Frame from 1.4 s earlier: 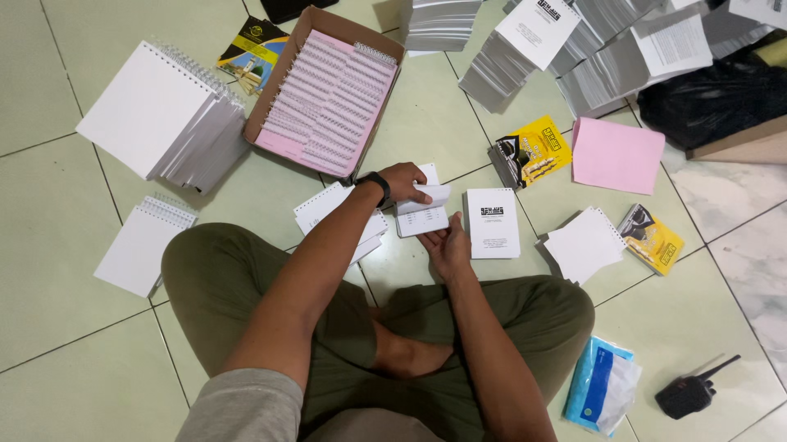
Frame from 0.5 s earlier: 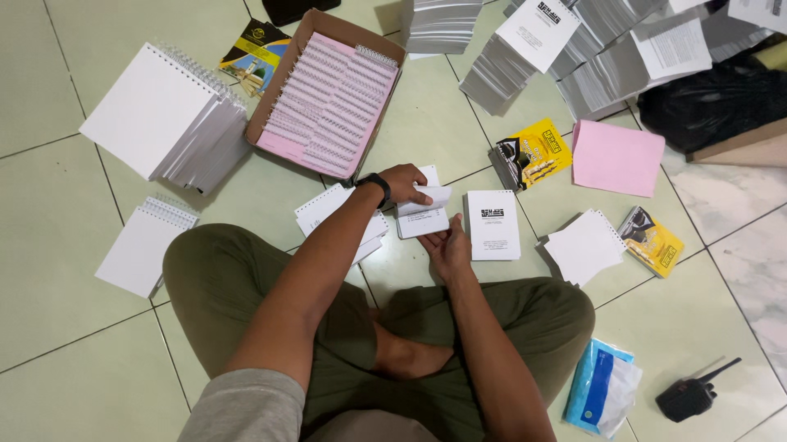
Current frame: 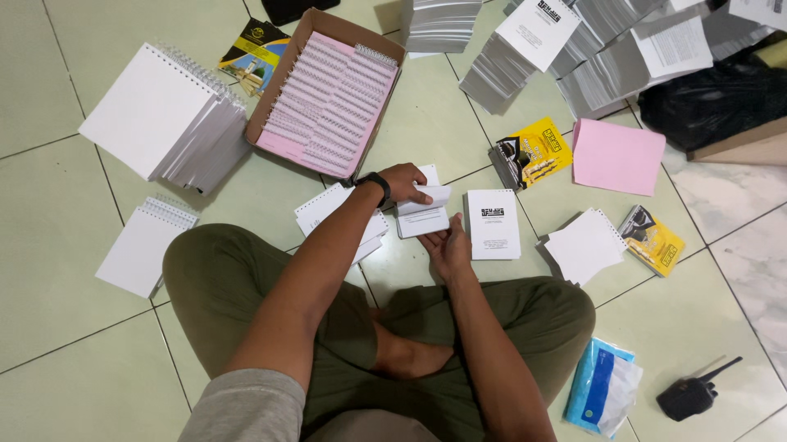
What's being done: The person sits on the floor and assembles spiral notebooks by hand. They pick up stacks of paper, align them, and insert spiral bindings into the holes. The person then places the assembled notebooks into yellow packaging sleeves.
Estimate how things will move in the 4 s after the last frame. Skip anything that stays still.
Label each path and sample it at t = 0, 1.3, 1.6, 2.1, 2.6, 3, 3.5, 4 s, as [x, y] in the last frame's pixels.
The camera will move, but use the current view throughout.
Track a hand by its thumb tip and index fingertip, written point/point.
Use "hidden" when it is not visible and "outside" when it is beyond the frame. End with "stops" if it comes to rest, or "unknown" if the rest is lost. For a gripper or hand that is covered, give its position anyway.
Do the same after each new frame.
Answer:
right hand: [459, 211]/[434, 214] [436, 230]/[448, 213] [436, 230]/[449, 214] [436, 228]/[442, 216] [432, 226]/[438, 210] [430, 220]/[437, 214] stops

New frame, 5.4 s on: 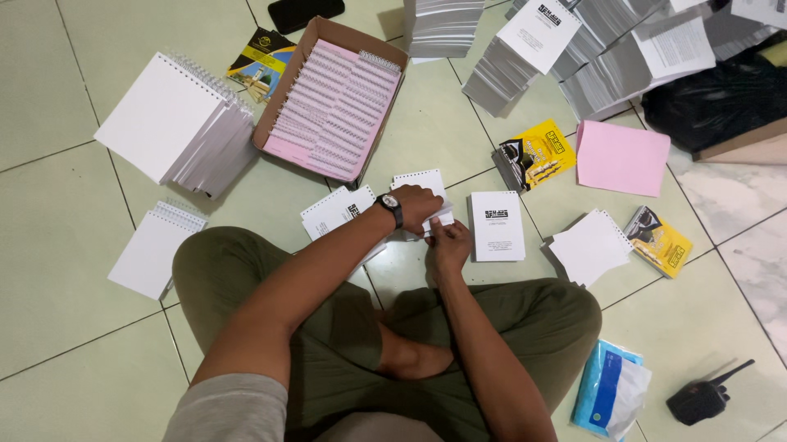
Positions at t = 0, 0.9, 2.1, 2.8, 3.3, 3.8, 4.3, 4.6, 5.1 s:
white punched paper stack: [428, 201] [425, 202] [376, 110] [362, 111] [421, 169] [450, 205] [451, 215] stops
white punched paper stack: hidden hidden [428, 195] [347, 227] [338, 224] stops
left hand: [420, 234]/[432, 210] [419, 225]/[427, 211] [349, 129]/[345, 103] [335, 128]/[333, 105] [414, 187]/[420, 177] [443, 198]/[420, 172] [431, 224]/[431, 199] [434, 226]/[430, 208] [428, 222]/[428, 214]
right hand: [436, 213]/[436, 228] [434, 217]/[442, 222] [452, 221]/[452, 203] [364, 242]/[374, 227] [481, 175]/[432, 173] [450, 220]/[458, 195] [452, 229]/[460, 217] [453, 233]/[460, 222] [459, 230]/[463, 221]

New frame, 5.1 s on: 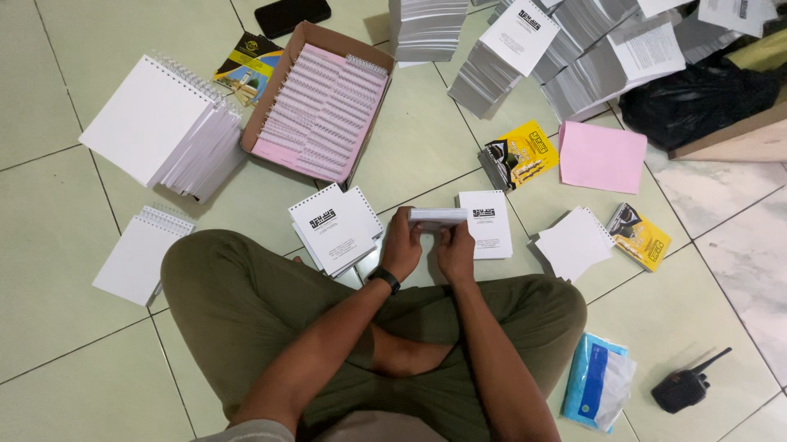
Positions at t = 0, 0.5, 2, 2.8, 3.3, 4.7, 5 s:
white punched paper stack: [438, 216] [438, 214] [330, 217] stops
white punched paper stack: [486, 223] [486, 223] [452, 216] [433, 198] [440, 190] [441, 202] [441, 202]
left hand: [417, 222]/[417, 214] [415, 218]/[411, 203] [449, 247]/[424, 208] [446, 224]/[445, 202] [437, 215]/[438, 199] [436, 204]/[439, 200] [439, 207]/[441, 198]
right hand: [448, 230]/[451, 221] [434, 236]/[437, 223] [448, 219]/[465, 224] [473, 204]/[467, 215] [484, 201]/[453, 211] [478, 206]/[453, 213] [478, 207]/[453, 212]

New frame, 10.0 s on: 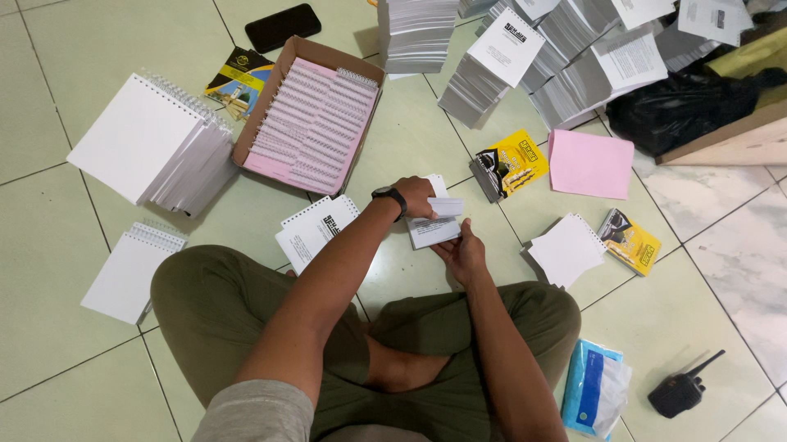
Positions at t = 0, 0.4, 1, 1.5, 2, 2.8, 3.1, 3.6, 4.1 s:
right hand: [468, 220]/[444, 224] [469, 221]/[444, 223] [468, 220]/[444, 224] [469, 220]/[444, 222] [469, 220]/[444, 223] [456, 224]/[463, 213] [459, 220]/[463, 216] [469, 223]/[471, 216] [430, 236]/[455, 223]

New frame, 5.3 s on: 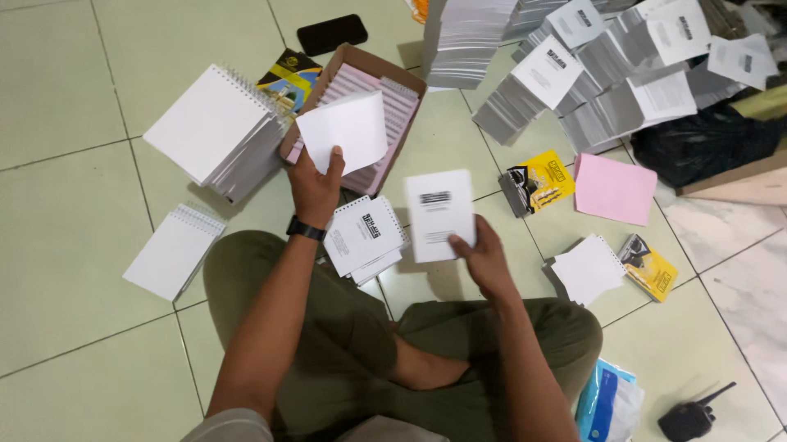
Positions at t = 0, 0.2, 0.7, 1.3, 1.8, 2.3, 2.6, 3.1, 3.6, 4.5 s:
white punched paper stack: [343, 131] [335, 126] [354, 139] [469, 209] [457, 223] [458, 221] [462, 215] [462, 230] stops
white punched paper stack: [440, 215] [372, 227] [360, 235] [349, 228] stops
left hand: [339, 145]/[333, 144] [329, 140]/[325, 142] [351, 154]/[343, 156] [467, 238]/[472, 219] [456, 258]/[460, 235] [459, 243]/[458, 238] [460, 236]/[456, 231] [465, 229]/[459, 216] [464, 229]/[456, 220] [465, 230]/[456, 223]
right hand: [451, 235]/[457, 217] [386, 241]/[390, 217] [375, 247]/[389, 223] [524, 200]/[469, 197] [503, 224]/[464, 229] [505, 221]/[468, 229] [508, 228]/[471, 233] [503, 233]/[475, 235] stops

